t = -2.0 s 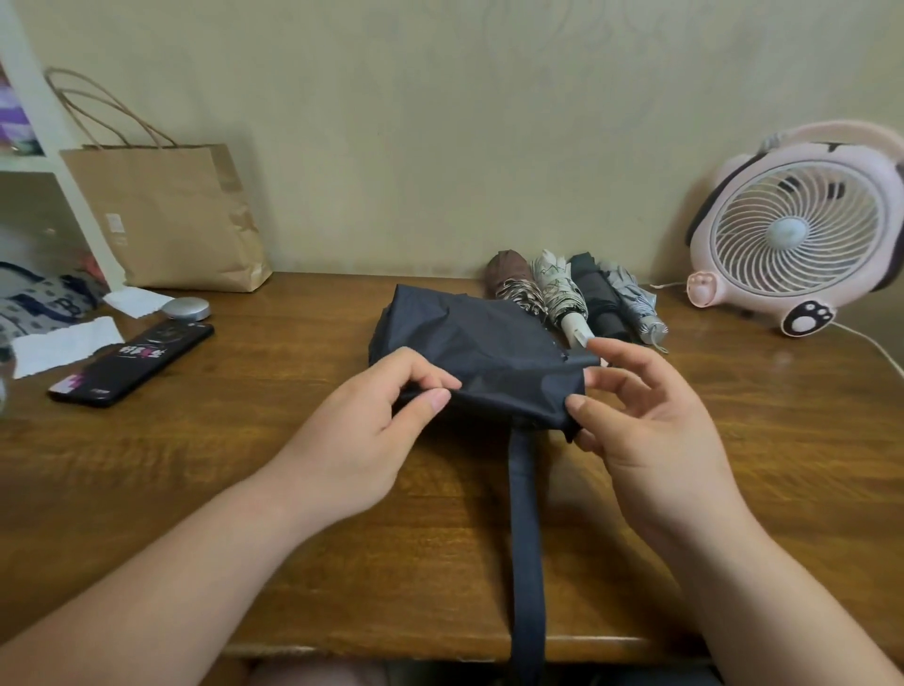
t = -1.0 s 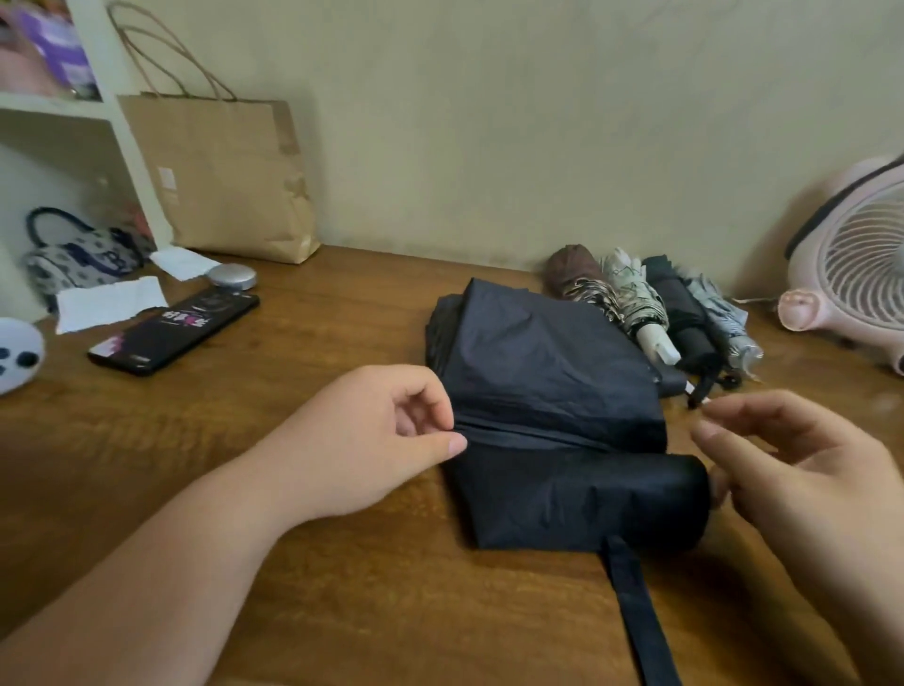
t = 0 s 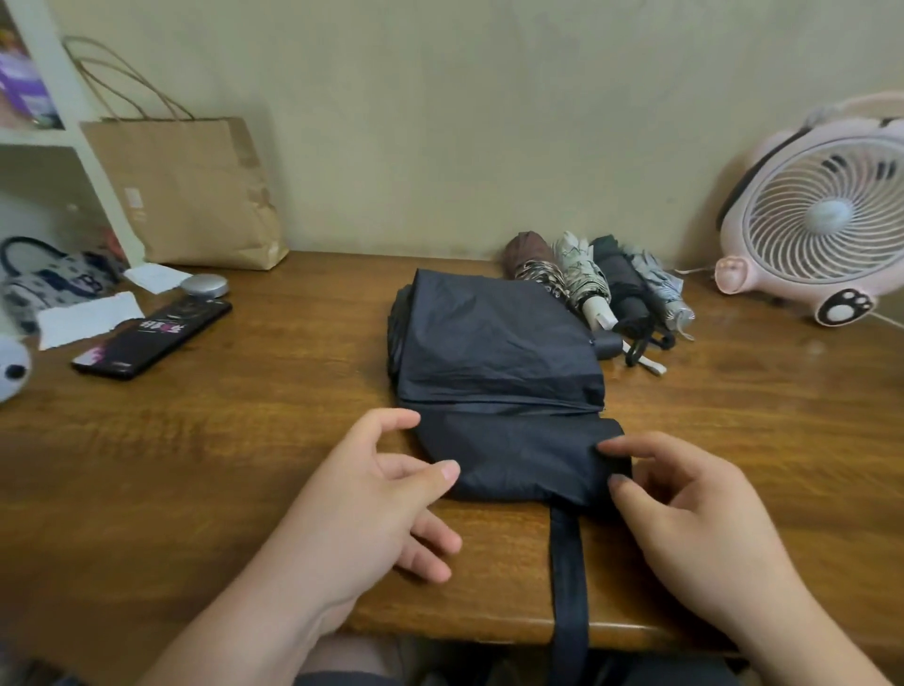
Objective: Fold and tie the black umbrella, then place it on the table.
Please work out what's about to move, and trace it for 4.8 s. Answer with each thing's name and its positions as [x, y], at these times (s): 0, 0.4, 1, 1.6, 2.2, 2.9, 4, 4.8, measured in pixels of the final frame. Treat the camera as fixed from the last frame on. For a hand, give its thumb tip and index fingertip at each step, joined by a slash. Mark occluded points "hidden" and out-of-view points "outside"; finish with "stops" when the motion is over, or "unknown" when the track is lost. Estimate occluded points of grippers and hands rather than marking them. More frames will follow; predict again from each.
black folding umbrella with UV print: [501, 379] [506, 380] [507, 393] [497, 378] [483, 365] [489, 359] [499, 371] [490, 368]
left hand: [460, 457]/[425, 408] [493, 441]/[451, 396] [480, 484]/[479, 449] [511, 511]/[535, 431] [470, 418]/[503, 410] [461, 440]/[459, 388] [436, 404]/[395, 372] [474, 385]/[461, 316]
right hand: [606, 476]/[595, 452] [590, 470]/[587, 432] [608, 472]/[578, 449] [562, 490]/[566, 429] [564, 431]/[562, 411] [568, 414]/[570, 416] [567, 451]/[588, 404] [568, 367]/[556, 292]

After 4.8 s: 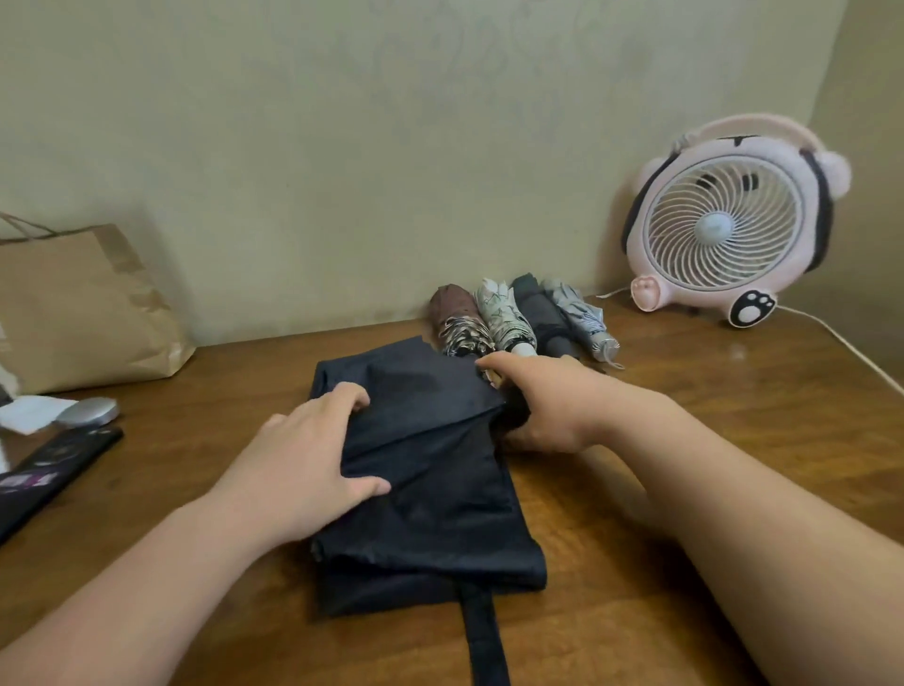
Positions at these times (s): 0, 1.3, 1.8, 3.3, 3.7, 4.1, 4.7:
black folding umbrella with UV print: [417, 453] [396, 482] [368, 459] [374, 463] [372, 455] [376, 458] [381, 455]
left hand: [400, 478]/[376, 401] [398, 470]/[436, 441] [447, 567]/[477, 494] [319, 419]/[295, 395] [321, 457]/[304, 390] [326, 449]/[307, 386] [333, 440]/[306, 349]
right hand: [500, 434]/[474, 354] [424, 469]/[414, 397] [435, 440]/[406, 385] [415, 443]/[412, 368] [428, 419]/[418, 400] [429, 421]/[430, 402] [445, 419]/[439, 400]

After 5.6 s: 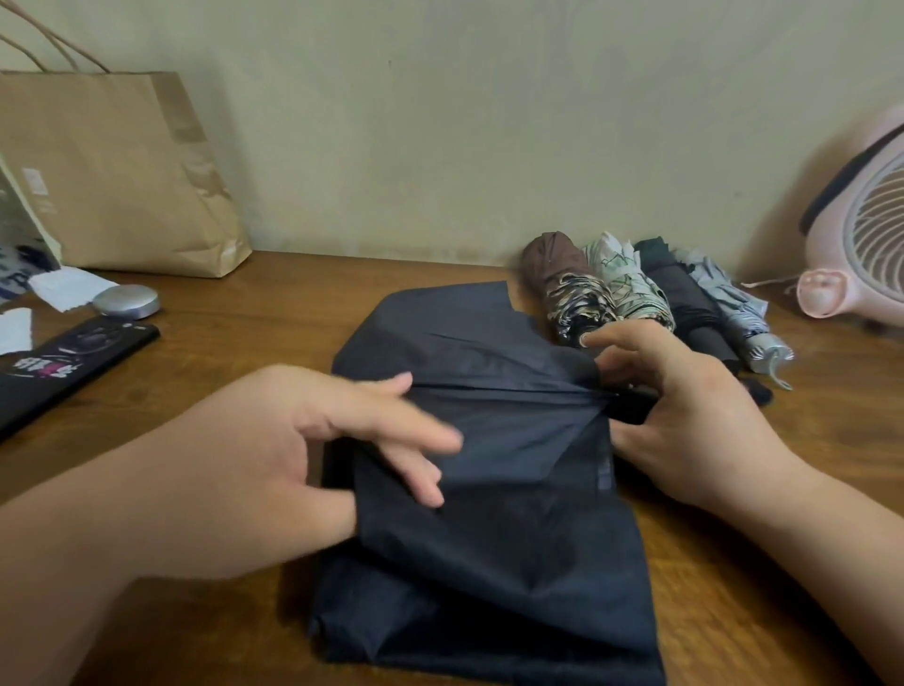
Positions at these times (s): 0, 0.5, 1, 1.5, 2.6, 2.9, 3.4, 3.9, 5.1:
black folding umbrella with UV print: [487, 431] [510, 437] [499, 420] [492, 432] [484, 438] [462, 434] [469, 437] [484, 441] [487, 461]
left hand: [408, 485]/[475, 401] [493, 520]/[534, 465] [518, 551]/[526, 415] [530, 588]/[536, 433] [446, 402]/[441, 407] [390, 351]/[363, 299] [406, 343]/[350, 296] [425, 414]/[426, 416] [494, 528]/[499, 384]
right hand: [576, 423]/[584, 358] [597, 423]/[569, 380] [651, 407]/[587, 376] [553, 589]/[588, 586] [549, 404]/[576, 412] [546, 408]/[583, 406] [543, 415]/[598, 346] [546, 422]/[593, 350] [503, 401]/[501, 313]

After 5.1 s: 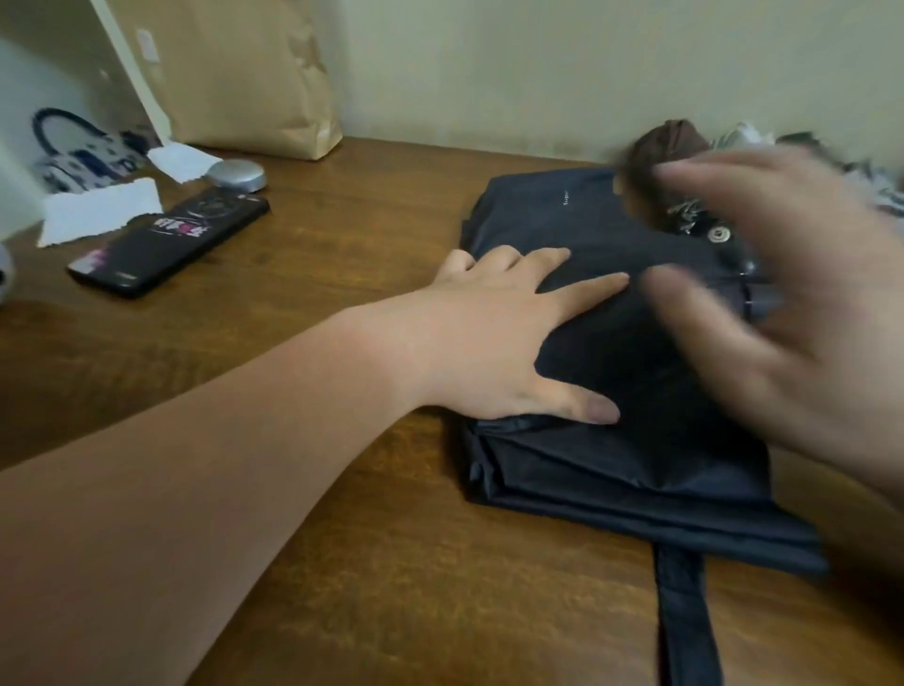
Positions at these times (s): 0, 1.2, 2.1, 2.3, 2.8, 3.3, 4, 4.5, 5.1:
black folding umbrella with UV print: [607, 339] [590, 340] [587, 339] [584, 335] [583, 336] [591, 336] [608, 338] [565, 306] [570, 320]
left hand: [615, 398]/[624, 266] [502, 475]/[496, 475] [517, 495]/[540, 422] [511, 452]/[507, 390] [531, 449]/[501, 473] [512, 471]/[487, 526] [531, 489]/[436, 482] [519, 182]/[491, 188] [550, 205]/[539, 207]
right hand: [657, 263]/[661, 171] [570, 376]/[594, 239] [572, 378]/[594, 240] [571, 379]/[592, 241] [575, 379]/[592, 240] [573, 380]/[590, 242] [583, 454]/[610, 225] [582, 460]/[602, 231] [578, 439]/[674, 283]

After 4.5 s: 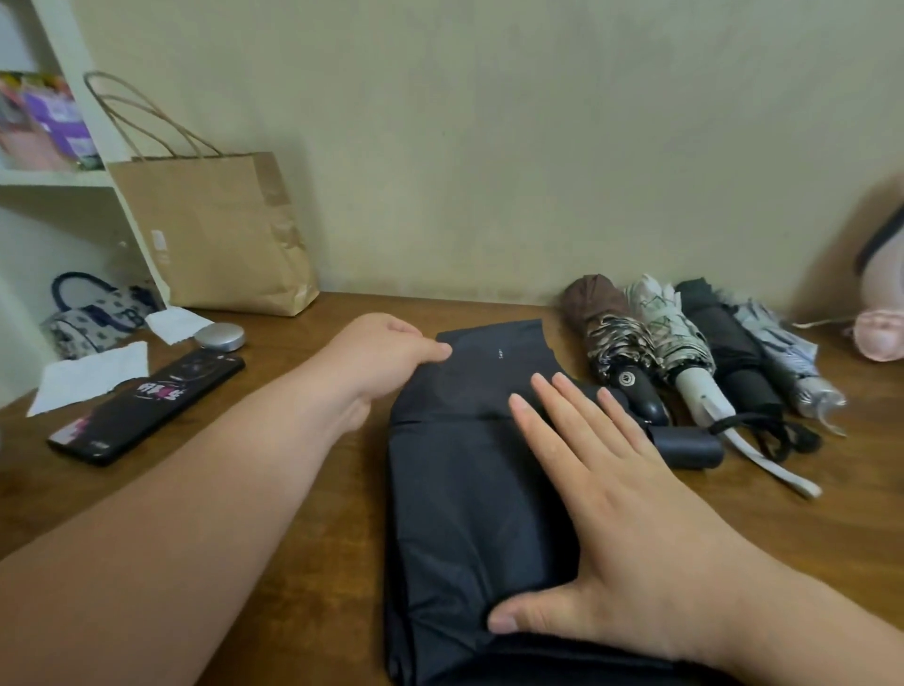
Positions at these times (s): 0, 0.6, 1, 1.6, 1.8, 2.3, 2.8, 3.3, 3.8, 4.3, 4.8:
black folding umbrella with UV print: [487, 460] [498, 469] [522, 462] [522, 485] [528, 484] [514, 479] [511, 493] [508, 494] [513, 493] [512, 495] [507, 499]
left hand: [449, 347]/[428, 351] [477, 363]/[470, 364] [499, 348]/[464, 353] [473, 587]/[471, 600] [474, 593]/[471, 612] [479, 589]/[455, 616] [449, 604]/[474, 539] [405, 510]/[380, 470] [428, 515]/[425, 443] [422, 539]/[415, 450] [393, 548]/[424, 521]
right hand: [489, 629]/[507, 397] [492, 603]/[586, 429] [482, 621]/[561, 529] [572, 549]/[715, 553] [601, 526]/[611, 405] [615, 549]/[639, 475] [610, 607]/[578, 578] [612, 651]/[576, 609] [615, 652]/[581, 613] [613, 647]/[572, 616] [616, 628]/[577, 582]

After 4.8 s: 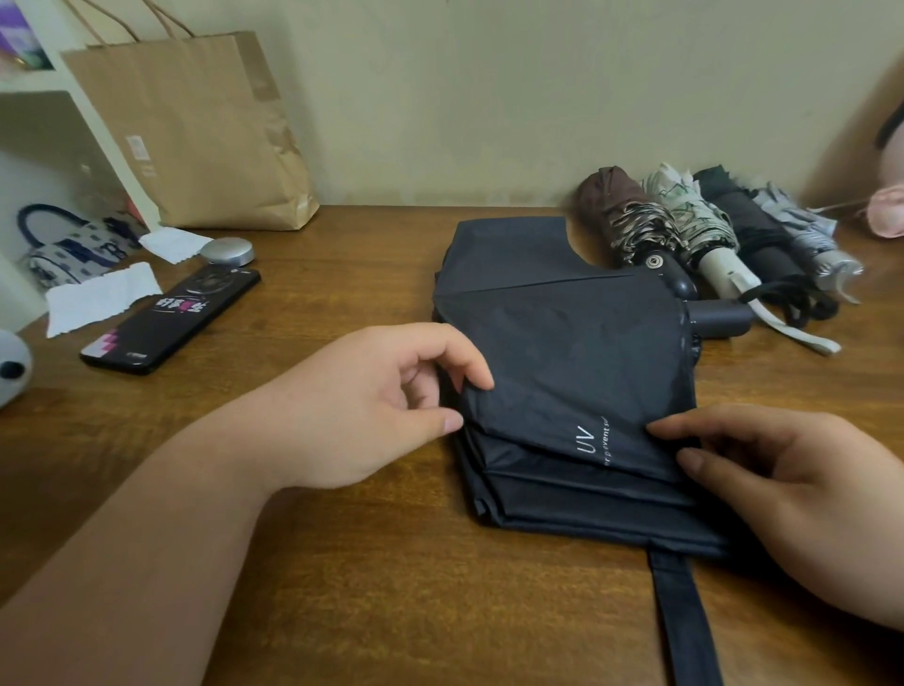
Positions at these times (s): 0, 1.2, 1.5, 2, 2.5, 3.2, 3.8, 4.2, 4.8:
black folding umbrella with UV print: [568, 356] [570, 357] [578, 337] [560, 337] [561, 336] [540, 345] [554, 348] [566, 355] [574, 353]
left hand: [460, 411]/[494, 380] [549, 437]/[516, 458] [568, 409]/[576, 407] [620, 462]/[643, 432] [555, 423]/[582, 423] [595, 468]/[612, 469] [506, 319]/[522, 268] [499, 388]/[556, 308] [562, 379]/[521, 377]
right hand: [669, 460]/[641, 419] [665, 457]/[657, 450] [674, 459]/[654, 445] [685, 358]/[675, 349] [546, 223]/[524, 202] [651, 375]/[647, 364] [622, 425]/[619, 431] [634, 442]/[629, 446] [655, 465]/[649, 470]

